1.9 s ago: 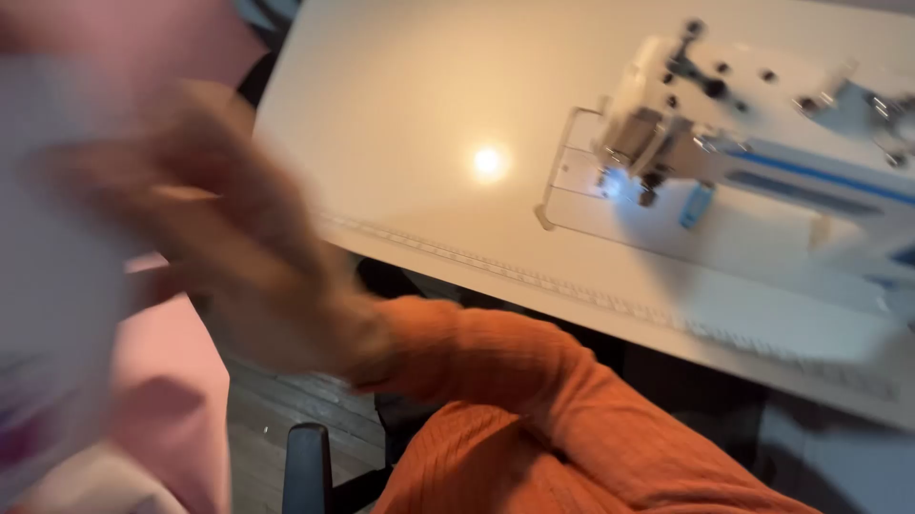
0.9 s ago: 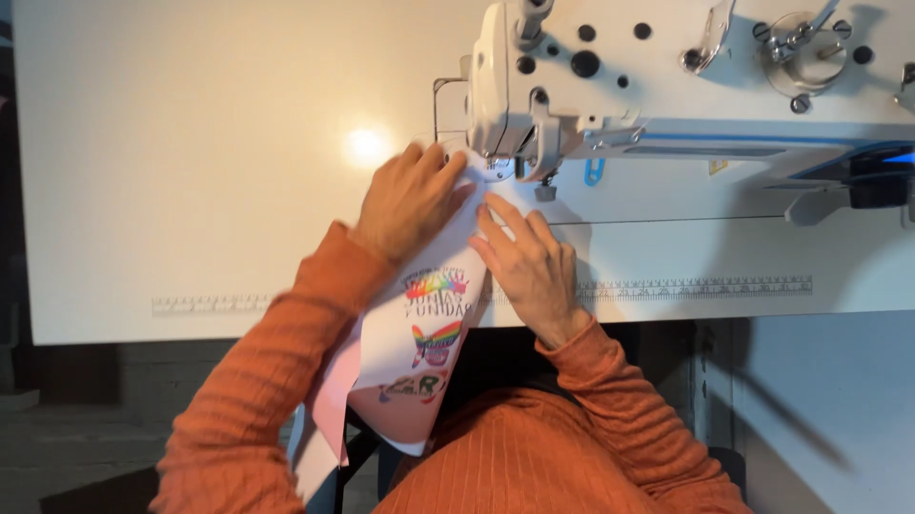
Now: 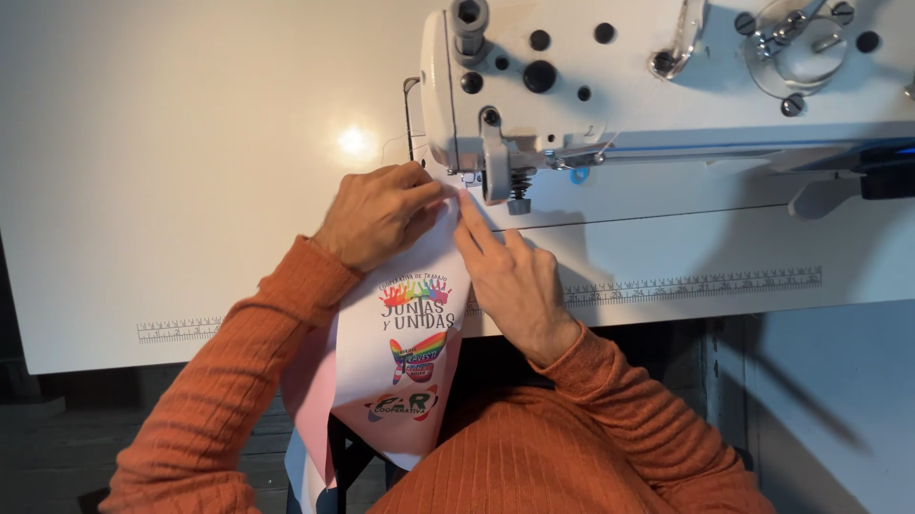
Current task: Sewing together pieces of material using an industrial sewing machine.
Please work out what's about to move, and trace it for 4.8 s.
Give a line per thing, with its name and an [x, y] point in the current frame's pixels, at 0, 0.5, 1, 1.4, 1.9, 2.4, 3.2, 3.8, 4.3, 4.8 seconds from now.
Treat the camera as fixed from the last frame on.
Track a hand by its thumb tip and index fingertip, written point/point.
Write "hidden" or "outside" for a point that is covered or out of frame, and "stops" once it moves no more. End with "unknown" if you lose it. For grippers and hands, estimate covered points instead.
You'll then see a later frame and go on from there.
pink and white fabric with printed logos: [393, 336] [396, 335] [397, 337] [396, 336] [395, 341] [393, 346] [395, 348] [375, 362] outside [175, 481]
left hand: [436, 212]/[441, 197] [439, 197]/[452, 177] [447, 193]/[440, 182] [446, 192]/[431, 183] [437, 194]/[436, 184] [436, 197]/[433, 184] [434, 187]/[413, 176] [398, 251]/[386, 236] outside/[27, 398] [352, 164]/[283, 150]
right hand: [478, 250]/[471, 226] [476, 232]/[474, 192] [470, 234]/[466, 201] [473, 232]/[465, 206] [479, 243]/[467, 217] [481, 244]/[466, 212] [464, 252]/[455, 221] [426, 303]/[437, 286] [157, 459]/[196, 444] [310, 344]/[349, 319]

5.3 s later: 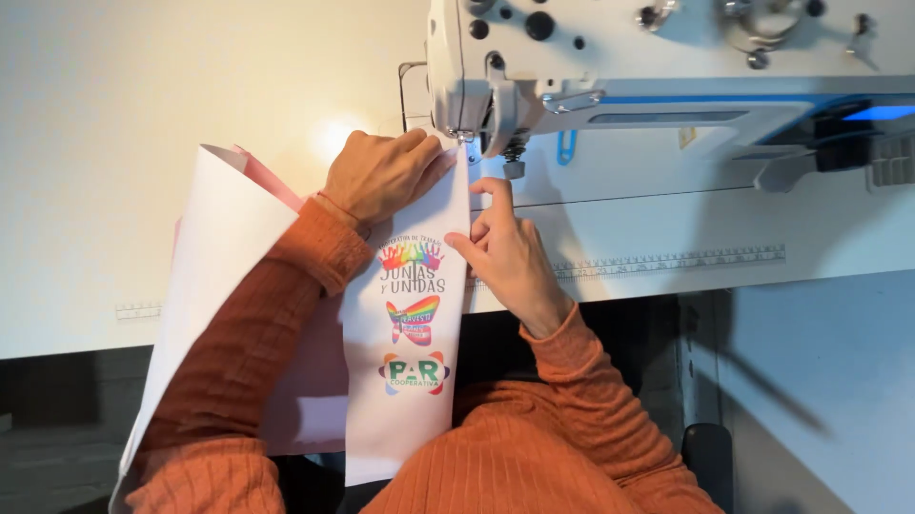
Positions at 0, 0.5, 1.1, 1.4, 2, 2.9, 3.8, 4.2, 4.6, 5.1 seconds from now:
pink and white fabric with printed logos: [375, 307] [374, 303] [369, 306] [366, 304] [357, 291] [352, 295] [355, 291] [359, 287] [354, 290] [356, 294]
left hand: [452, 158]/[421, 158] [451, 156]/[420, 145] [451, 156]/[428, 142] [451, 155]/[434, 138] [446, 164]/[450, 147] [445, 161]/[448, 143] [442, 160]/[432, 126] [439, 160]/[438, 126] [439, 159]/[436, 126] [447, 161]/[443, 134]

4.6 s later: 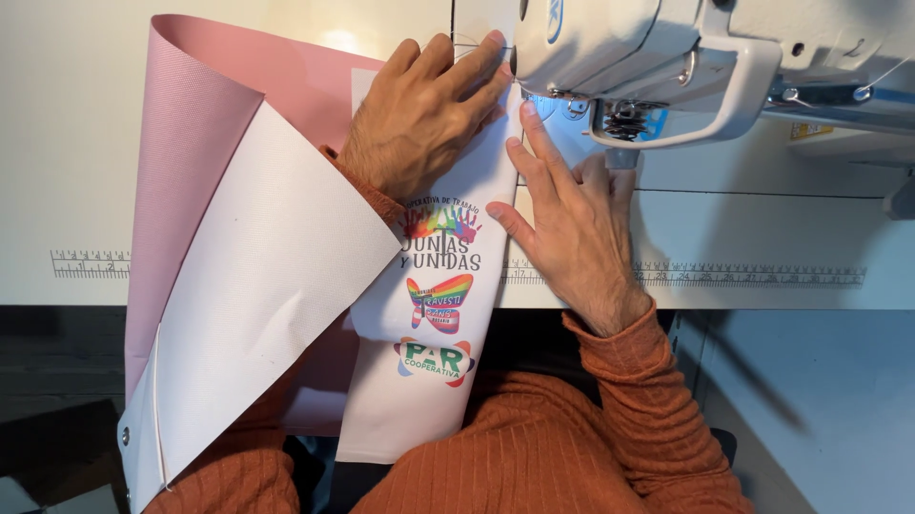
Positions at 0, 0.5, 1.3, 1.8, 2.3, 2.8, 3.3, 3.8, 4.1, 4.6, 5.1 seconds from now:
pink and white fabric with printed logos: [369, 260] [371, 265] [375, 268] [382, 261] [372, 265] [374, 261] [375, 270] [377, 272] [377, 274] [382, 275] [372, 274]
left hand: [491, 110]/[495, 65] [501, 114]/[503, 78] [518, 125]/[514, 85] [522, 121]/[513, 78] [514, 126]/[508, 81] [515, 115]/[502, 72] [388, 186]/[354, 176] [407, 264]/[397, 235] [412, 247]/[418, 209] [476, 198]/[504, 138] [475, 202]/[493, 140]
right hand: [492, 213]/[518, 141] [494, 211]/[522, 144] [655, 129]/[677, 103] [814, 233]/[909, 201] [793, 229]/[891, 203] [798, 228]/outside [528, 284]/[551, 243] [458, 279]/[503, 198] [457, 282]/[497, 208] [472, 275]/[499, 203] [516, 253]/[521, 197]

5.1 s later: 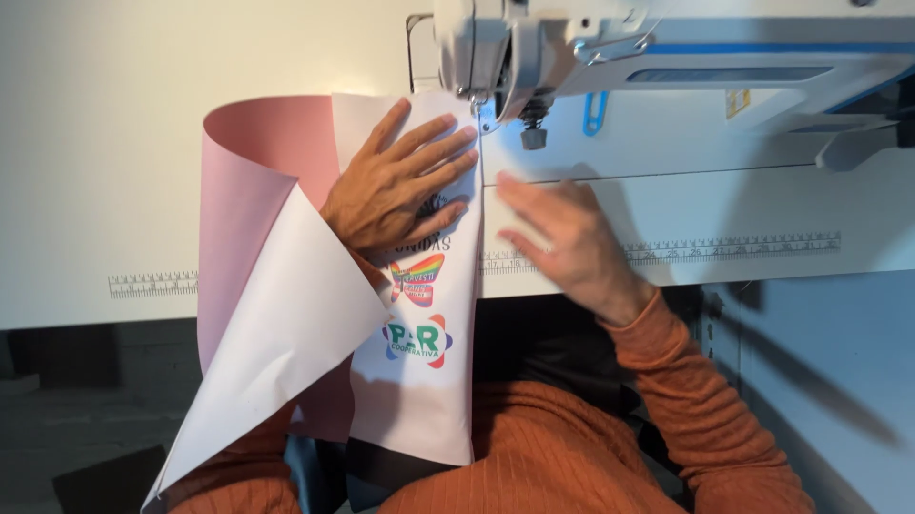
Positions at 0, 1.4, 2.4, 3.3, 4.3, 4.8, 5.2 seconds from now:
left hand: [459, 208]/[468, 153] [330, 261]/[324, 247] [374, 245]/[375, 231] [342, 245]/[353, 215] [442, 218]/[478, 192] [447, 232]/[473, 191] [445, 229]/[472, 184]
right hand: [496, 245]/[493, 195] [488, 283]/[489, 241] [477, 297]/[474, 233] [466, 301]/[472, 238] [488, 284]/[483, 226] [486, 276]/[482, 227] [487, 269]/[481, 219]

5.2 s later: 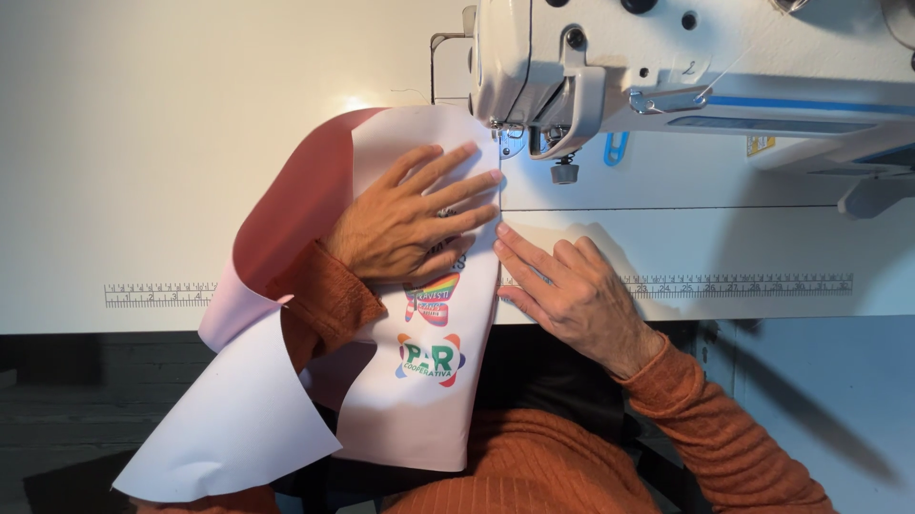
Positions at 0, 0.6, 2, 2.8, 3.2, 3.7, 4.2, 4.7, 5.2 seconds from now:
pink and white fabric with printed logos: [389, 288] [379, 267] [372, 223] [389, 233] [386, 239] [384, 247] [376, 240] [380, 242] [371, 238]
left hand: [462, 250]/[493, 207] [461, 216]/[489, 178] [458, 257]/[475, 217] [425, 310]/[448, 292] [422, 306]/[439, 279] [457, 313]/[473, 277] [436, 269]/[447, 232] [451, 303]/[462, 251] [492, 264]/[515, 200]
right hand: [504, 294]/[501, 243] [504, 271]/[500, 216] [496, 239]/[507, 175] [513, 326]/[516, 272] [515, 332]/[514, 292] [507, 331]/[521, 260] [501, 338]/[509, 261] stops

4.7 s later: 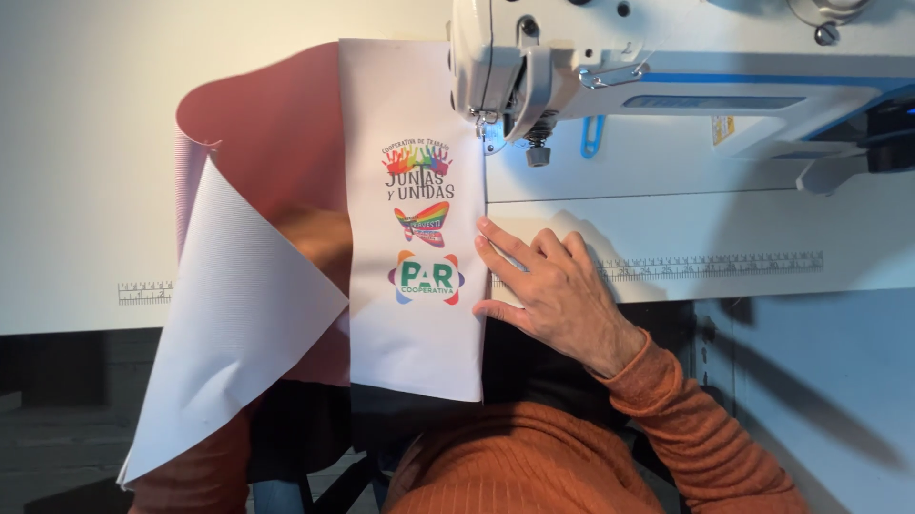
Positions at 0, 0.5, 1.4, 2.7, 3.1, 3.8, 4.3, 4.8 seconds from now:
pink and white fabric with printed logos: [357, 226] [351, 226] [347, 233] [350, 234] [346, 226] [341, 183] [342, 169] [346, 155]
left hand: [424, 279]/[432, 230] [466, 247]/[485, 187] [458, 266]/[472, 218] [464, 273]/[476, 213] [464, 270]/[478, 206] [452, 234]/[471, 171] [452, 213]/[469, 150] [456, 189]/[456, 134]
right hand: [482, 313]/[485, 243] [478, 314]/[481, 240] [490, 297]/[485, 237] [491, 279]/[479, 244] [491, 272]/[479, 238] [485, 239]/[473, 201] [488, 223]/[471, 182] [486, 205]/[470, 164]

